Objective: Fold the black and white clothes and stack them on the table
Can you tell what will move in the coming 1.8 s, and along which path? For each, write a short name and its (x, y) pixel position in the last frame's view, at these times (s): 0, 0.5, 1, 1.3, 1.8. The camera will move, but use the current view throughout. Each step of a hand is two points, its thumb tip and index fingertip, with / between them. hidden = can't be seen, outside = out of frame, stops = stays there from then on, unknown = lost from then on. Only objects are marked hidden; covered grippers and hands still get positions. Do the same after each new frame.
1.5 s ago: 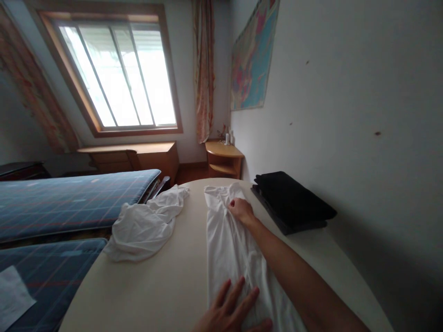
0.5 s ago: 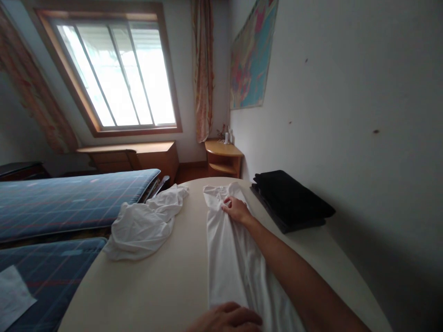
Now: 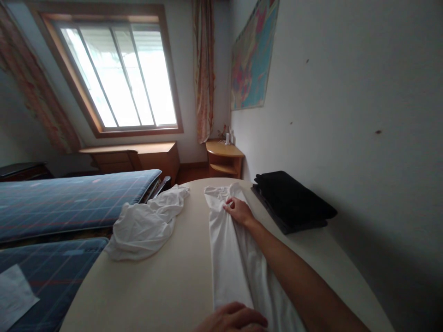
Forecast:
white T-shirt: (237, 258) (234, 253) (230, 245) stops
right hand: (224, 208)/(227, 205) (219, 202)/(218, 198) (216, 194)/(216, 190) (207, 200)/(207, 195) (203, 199)/(206, 194)

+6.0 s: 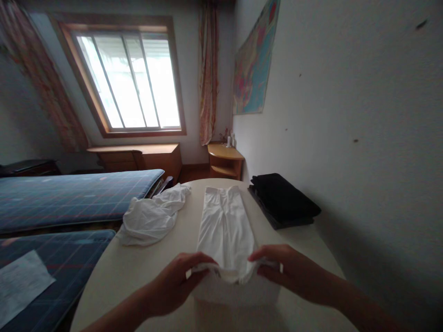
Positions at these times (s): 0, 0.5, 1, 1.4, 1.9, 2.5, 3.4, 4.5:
white T-shirt: (228, 254) (228, 232) (226, 228) (224, 238) (229, 271) (230, 278) (229, 267) (231, 270)
left hand: (207, 269)/(214, 269) (211, 205)/(214, 203) (205, 267)/(209, 260) (195, 277)/(198, 280) (204, 312)/(213, 316) (211, 277)/(211, 266) unknown
right hand: (258, 271)/(250, 264) (238, 205)/(236, 197) (243, 272)/(237, 258) (257, 273)/(252, 276) (262, 327)/(261, 330) (248, 275)/(250, 262) (238, 210)/(238, 210) (223, 230)/(224, 216)

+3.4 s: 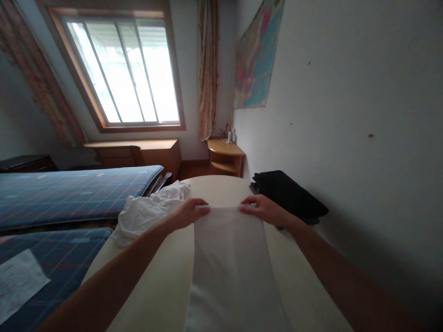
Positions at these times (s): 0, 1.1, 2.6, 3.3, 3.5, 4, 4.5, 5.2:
white T-shirt: (230, 272) (232, 272) (231, 263) (230, 273) (230, 274) (231, 272) (232, 277) (248, 286)
right hand: (240, 210)/(240, 210) (223, 230)/(224, 216) (253, 230)/(253, 228) (264, 305)/(260, 301) (245, 288)/(250, 285) (237, 255)/(239, 238) (222, 246)/(227, 239) (241, 255)/(245, 257)

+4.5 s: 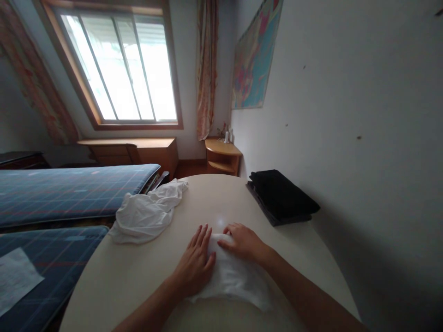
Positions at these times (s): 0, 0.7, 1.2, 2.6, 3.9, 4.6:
white T-shirt: (229, 269) (245, 278) (254, 243) (279, 189) stops
white T-shirt: (146, 214) (146, 214) (146, 214) (146, 214) (183, 210) (203, 222)
left hand: (212, 253)/(212, 230) (210, 243)/(209, 227) (212, 243)/(209, 229) (211, 247)/(211, 231) (170, 224)/(178, 218) (198, 235)/(195, 213)
right hand: (220, 241)/(224, 235) (238, 249)/(242, 252) (249, 218)/(247, 214) (268, 182)/(269, 177) (241, 226)/(238, 218) (231, 221)/(231, 224)

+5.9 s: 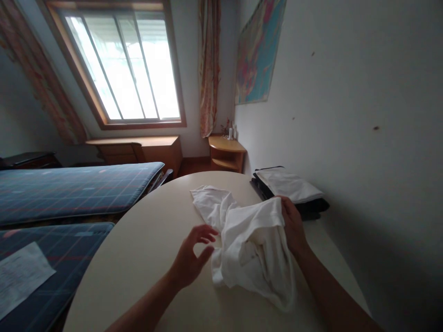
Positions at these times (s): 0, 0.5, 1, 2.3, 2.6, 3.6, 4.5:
white T-shirt: (246, 242) (243, 241) (241, 250) (222, 253) (228, 247) (222, 267) (216, 249)
left hand: (214, 247)/(213, 232) (222, 247)/(222, 248) (227, 238)/(234, 235) (210, 209)/(210, 212) (216, 197)/(213, 203) (193, 249)/(189, 250) (188, 215)/(186, 210)
right hand: (277, 200)/(271, 202) (268, 204)/(269, 203) (258, 251)/(241, 222) (252, 223)/(247, 221) (268, 206)/(258, 207) (261, 222)/(255, 226) (259, 224)/(261, 218)

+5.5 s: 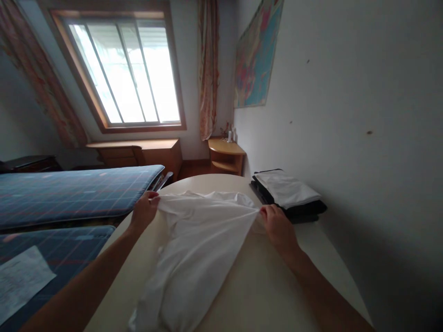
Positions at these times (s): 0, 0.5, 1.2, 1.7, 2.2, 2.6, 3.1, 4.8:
white T-shirt: (201, 240) (203, 240) (212, 228) (209, 225) (205, 226) (202, 224) (201, 224) (208, 258)
left hand: (160, 199)/(160, 196) (171, 217)/(165, 208) (168, 228)/(164, 225) (180, 225)/(177, 224) (159, 220)/(153, 209) (152, 227)/(152, 206) (177, 268)/(181, 259) outside
right hand: (263, 212)/(259, 214) (237, 257)/(235, 257) (242, 273)/(240, 258) (250, 231)/(246, 231) (263, 217)/(263, 217) (260, 229)/(245, 212) (255, 229)/(252, 224) unknown

